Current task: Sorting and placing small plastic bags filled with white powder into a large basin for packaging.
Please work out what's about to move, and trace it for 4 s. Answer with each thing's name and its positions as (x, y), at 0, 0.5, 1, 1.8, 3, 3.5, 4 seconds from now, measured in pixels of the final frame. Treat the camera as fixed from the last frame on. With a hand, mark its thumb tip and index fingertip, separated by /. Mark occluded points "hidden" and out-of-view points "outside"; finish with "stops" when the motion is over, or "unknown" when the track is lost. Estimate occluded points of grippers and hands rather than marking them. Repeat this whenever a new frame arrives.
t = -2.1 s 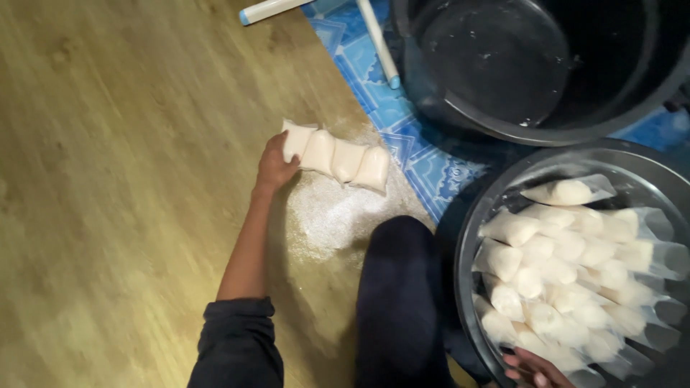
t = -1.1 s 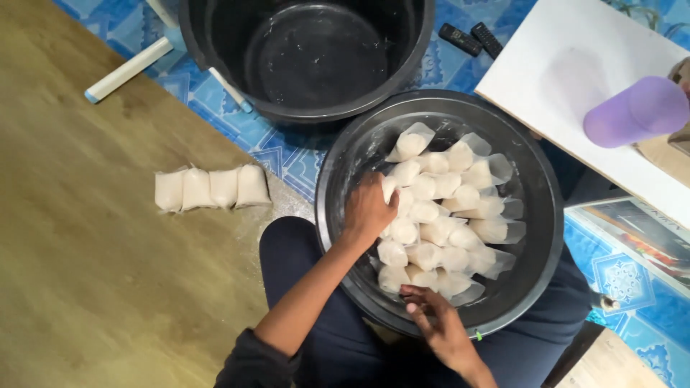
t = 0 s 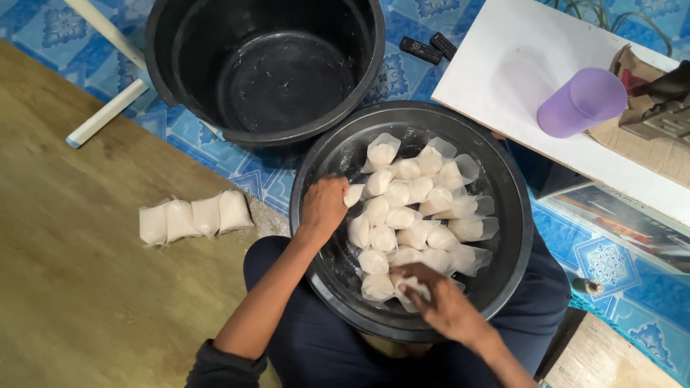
small plastic bag of white powder: (351, 195) (405, 232) (460, 268) (519, 281) (518, 308) (504, 298) (502, 300)
left hand: (335, 198)/(342, 198) (388, 223)/(392, 230) (469, 291)/(465, 240) (498, 270)/(504, 251) (515, 358)/(542, 316) (504, 356)/(523, 317) (507, 344)/(518, 327)
right hand: (401, 289)/(391, 270) (418, 246)/(419, 213) (491, 265)/(491, 262) (591, 289)/(596, 280) (540, 360)/(584, 336) (537, 331)/(546, 331) (537, 337)/(555, 337)

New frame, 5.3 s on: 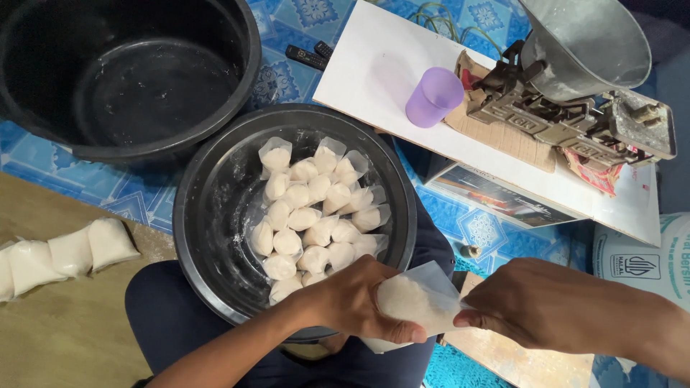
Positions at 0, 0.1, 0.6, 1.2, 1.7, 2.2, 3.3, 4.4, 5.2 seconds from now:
small plastic bag of white powder: (415, 303) (417, 304) (425, 284) (415, 266) (402, 264) (427, 252) (393, 227) (429, 281) (398, 293)
left hand: (410, 342)/(411, 316) (412, 343)/(412, 317) (437, 324)/(447, 280) (435, 294)/(432, 258) (415, 273)/(418, 245) (421, 246)/(425, 243) (414, 278)/(396, 243) (444, 306)/(439, 276) (411, 321)/(419, 295)
right hand: (470, 326)/(480, 327) (476, 327)/(482, 327) (462, 319)/(481, 306) (454, 304)/(449, 237) (442, 259)/(442, 257) (460, 240)/(454, 235) (412, 231)/(409, 235) (444, 345)/(467, 285) (433, 314)/(447, 315)

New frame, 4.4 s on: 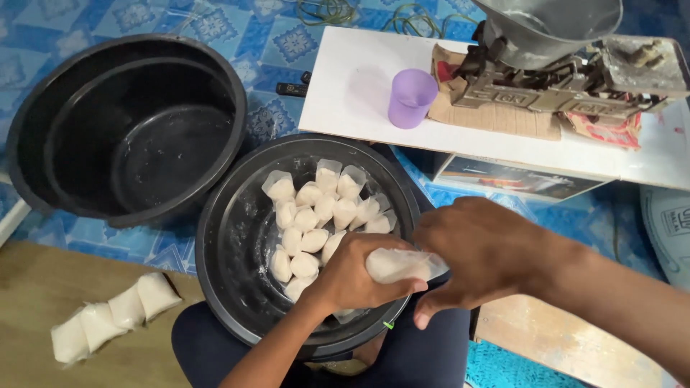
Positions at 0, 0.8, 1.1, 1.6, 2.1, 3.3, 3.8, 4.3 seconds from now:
small plastic bag of white powder: (401, 266) (376, 283) (373, 289) (388, 302) (390, 287) (380, 267) (394, 260) (375, 266)
left hand: (416, 288)/(409, 260) (384, 306)/(391, 281) (375, 314)/(387, 288) (387, 329)/(401, 298) (402, 315)/(409, 279) (382, 253)/(380, 251) (397, 248)/(395, 246) (396, 267)/(392, 264)
right hand: (423, 324)/(443, 264) (411, 297)/(428, 296) (409, 301)/(439, 302) (434, 313)/(470, 316) (426, 293)/(445, 294) (401, 273)/(433, 270) (411, 287)/(442, 252) (387, 278)/(416, 264)

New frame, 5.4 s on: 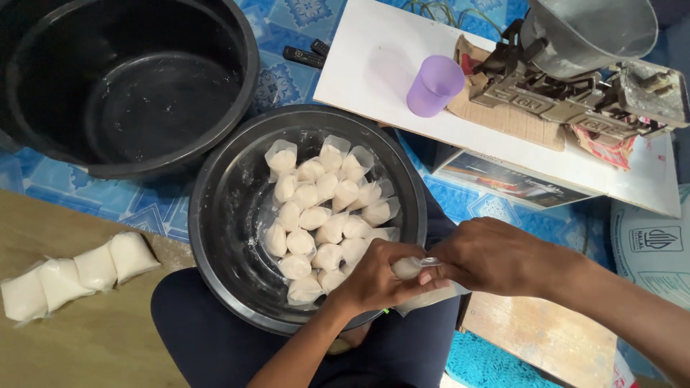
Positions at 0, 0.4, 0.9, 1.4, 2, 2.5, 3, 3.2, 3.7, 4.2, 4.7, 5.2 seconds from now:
small plastic bag of white powder: (420, 280) (429, 285) (430, 289) (431, 288) (417, 248) (412, 249) (411, 248) (422, 248) (435, 234) (417, 225) (409, 236) (403, 246)
left hand: (441, 282)/(419, 280) (450, 282)/(427, 287) (451, 288)/(429, 291) (446, 294)/(426, 291) (435, 247)/(411, 258) (433, 251)/(418, 240) (415, 234)/(417, 227) (425, 233)/(425, 227) (448, 256)/(440, 208) (442, 247)/(429, 225) (422, 253)/(420, 238) (421, 253)/(412, 247)
right hand: (425, 272)/(465, 281) (441, 276)/(476, 287) (450, 280)/(463, 288) (447, 276)/(472, 284) (514, 216)/(456, 193) (435, 229)/(436, 226) (428, 229)/(431, 225) (433, 231)/(438, 225) (448, 216)/(449, 212) (446, 206)/(455, 197) (431, 277)/(452, 236) (433, 246)/(476, 257)

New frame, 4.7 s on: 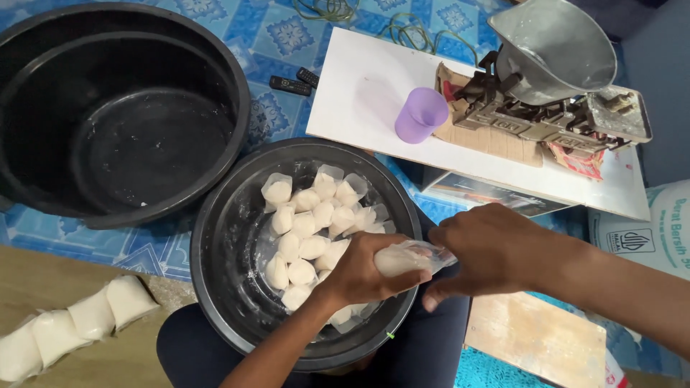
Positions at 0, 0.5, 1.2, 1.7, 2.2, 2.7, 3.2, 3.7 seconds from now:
small plastic bag of white powder: (408, 261) (403, 271) (413, 269) (410, 261) (420, 263) (436, 268) (435, 273) (427, 257)
left hand: (423, 279)/(419, 262) (422, 278)/(411, 271) (436, 280)/(419, 277) (433, 277)/(415, 268) (444, 273)/(409, 269) (457, 282)/(430, 276) (456, 287)/(428, 280) (450, 270)/(429, 264)
right hand: (432, 300)/(449, 257) (431, 269)/(473, 277) (445, 276)/(460, 270) (404, 298)/(414, 222) (414, 236)/(436, 234) (439, 242)/(463, 241) (442, 244)/(467, 243) (508, 262)/(467, 196)

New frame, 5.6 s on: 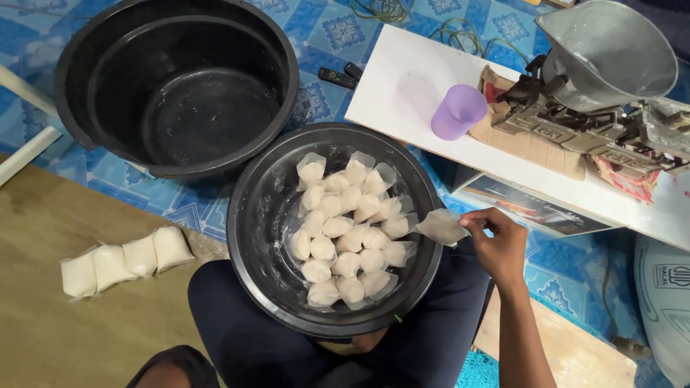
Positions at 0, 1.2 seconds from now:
small plastic bag of white powder: (441, 226) (455, 235)

